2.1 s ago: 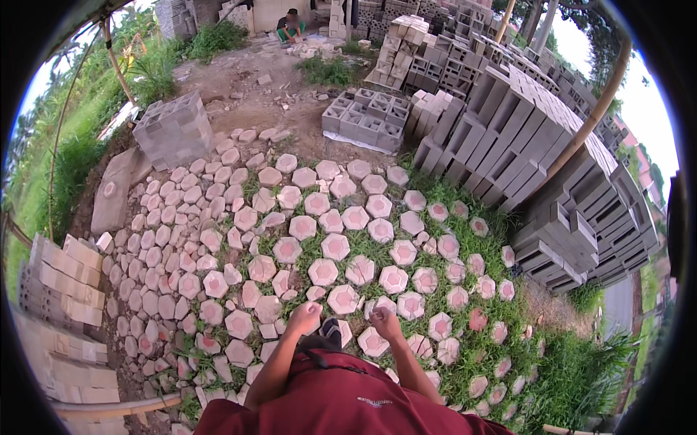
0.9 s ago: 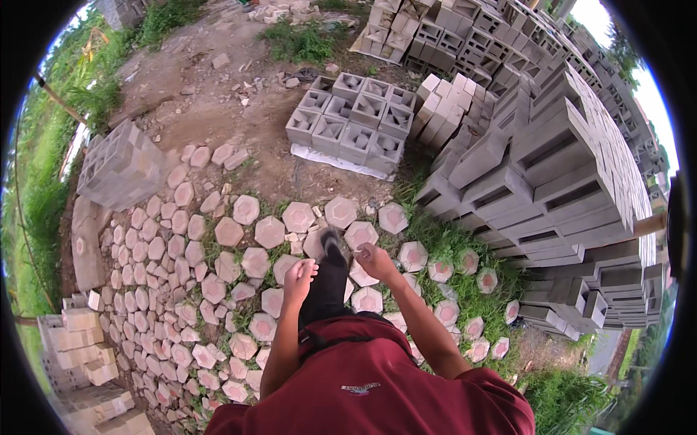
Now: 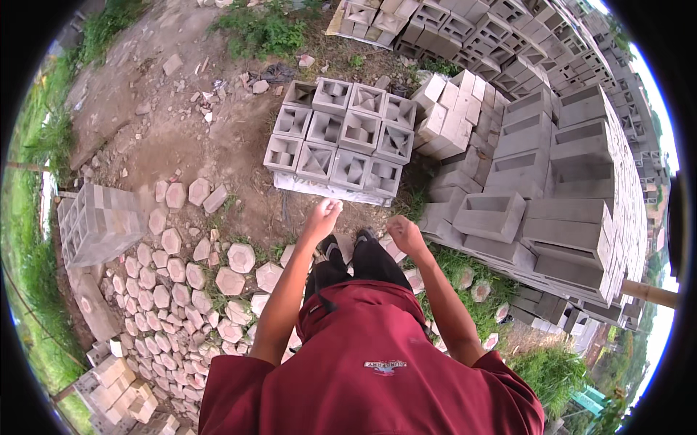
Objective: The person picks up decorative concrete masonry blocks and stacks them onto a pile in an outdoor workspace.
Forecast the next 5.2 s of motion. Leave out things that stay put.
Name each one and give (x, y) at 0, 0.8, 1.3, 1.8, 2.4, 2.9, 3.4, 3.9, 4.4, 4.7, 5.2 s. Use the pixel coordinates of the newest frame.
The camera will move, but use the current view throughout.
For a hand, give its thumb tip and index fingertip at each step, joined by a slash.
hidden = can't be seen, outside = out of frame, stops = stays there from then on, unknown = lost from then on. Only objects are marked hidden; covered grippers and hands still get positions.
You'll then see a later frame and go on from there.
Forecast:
square concrete block with curved inner pattern: (359, 132) (359, 132) (359, 134) (360, 144) (363, 159) (398, 213) (417, 336) (395, 397) (391, 433) outside outside
left hand: (340, 205)/(339, 206) (336, 151)/(328, 157) (337, 136)/(328, 144) (326, 135)/(330, 147) (335, 140)/(357, 153) (408, 168)/(408, 191) (459, 315)/(445, 325) (434, 393)/(420, 393) (423, 432)/(410, 428) outside outside
right hand: (391, 225)/(391, 220) (361, 149)/(370, 142) (352, 135)/(358, 128) (352, 146)/(359, 139) (352, 160)/(365, 151) (430, 254)/(418, 237) (402, 380)/(410, 361) (364, 425)/(377, 412) outside outside outside

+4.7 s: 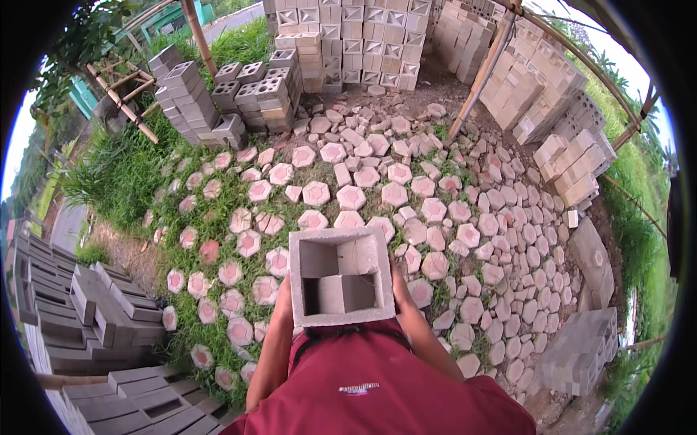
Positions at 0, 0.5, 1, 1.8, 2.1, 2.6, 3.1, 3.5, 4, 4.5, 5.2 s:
square concrete block with curved inner pattern: (341, 276) (364, 152) (375, 94) (373, 62) (361, 65) (345, 72) (341, 81) (336, 82) stops
left hand: (291, 269)/(309, 267) (323, 146)/(336, 149) (345, 78)/(356, 83) (349, 53)/(355, 57) (340, 56)/(344, 61) (328, 63)/(329, 68) (325, 81)/(328, 81) (325, 82)/(327, 82) (324, 82)/(326, 82) (325, 75)/(326, 81) (327, 94)/(328, 97)
right hand: (392, 256)/(370, 257) (403, 133)/(386, 138) (409, 84)/(394, 89) (389, 53)/(388, 61) (375, 59)/(374, 65) (357, 67)/(356, 72) (347, 74)/(347, 77) (342, 77)/(343, 79) (340, 77)/(340, 79) (340, 71)/(341, 70) (326, 75)/(323, 77)

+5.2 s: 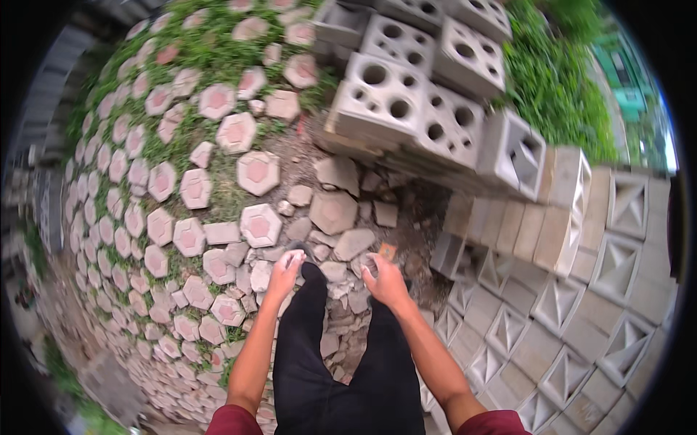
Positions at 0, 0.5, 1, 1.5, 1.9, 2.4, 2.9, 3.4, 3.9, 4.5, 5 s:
left hand: (298, 255)/(303, 253) (165, 304)/(179, 296) (90, 288)/(100, 279) (53, 273)/(59, 265) (33, 290)/(38, 285) (28, 269)/(31, 264) (19, 249)/(22, 244) unknown
right hand: (365, 269)/(370, 257) (192, 276)/(192, 256) (60, 222)/(61, 213) (35, 232)/(37, 226) (25, 256)/(26, 250) (24, 225)/(25, 221) unknown

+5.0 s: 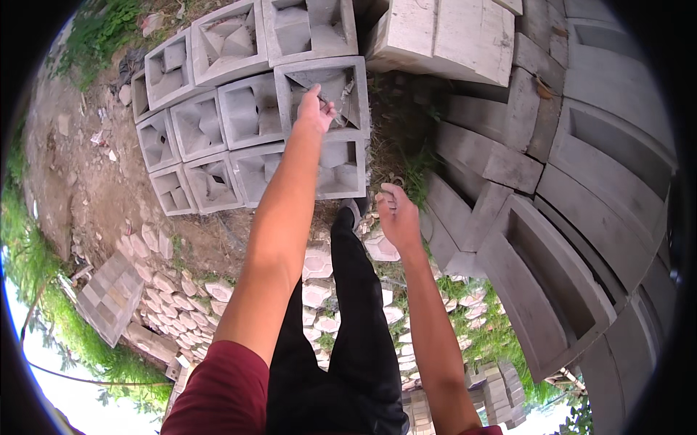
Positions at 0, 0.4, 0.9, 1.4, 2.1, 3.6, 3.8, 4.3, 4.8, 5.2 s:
square concrete block with diagonal inner pattern: (322, 98) (313, 137) outside outside outside outside outside outside outside (399, 431)
left hand: (321, 85)/(324, 93) (310, 125)/(307, 129) unknown
right hand: (383, 198)/(386, 187) (390, 203)/(396, 192) outside/(407, 399) outside/(349, 430) outside outside outside outside outside (393, 432)/(393, 429)

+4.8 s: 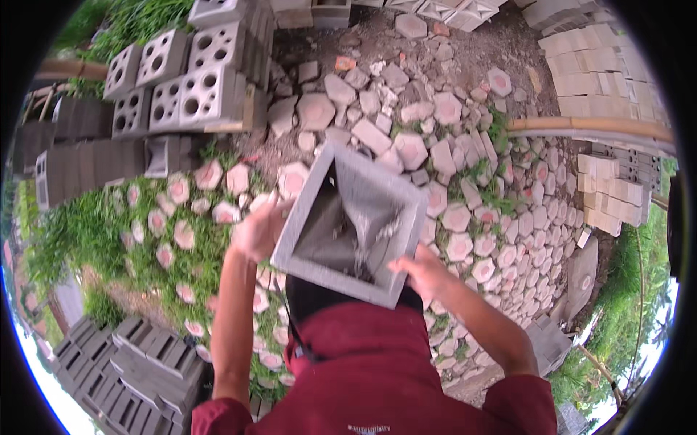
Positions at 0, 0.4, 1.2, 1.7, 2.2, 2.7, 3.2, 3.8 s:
square concrete block with diagonal inner pattern: (352, 223) (371, 88) outside outside outside outside outside hidden
left hand: (276, 194)/(311, 199) (305, 113)/(331, 114) (307, 26)/(333, 32) (312, 12)/(321, 9) (314, 5)/(317, 2) (312, 7)/(318, 4) (331, 6)/(336, 12) (319, 113)/(320, 109)
right hand: (395, 263)/(387, 249) (398, 126)/(394, 124) (379, 19)/(377, 21) outside outside outside outside (299, 51)/(291, 54)

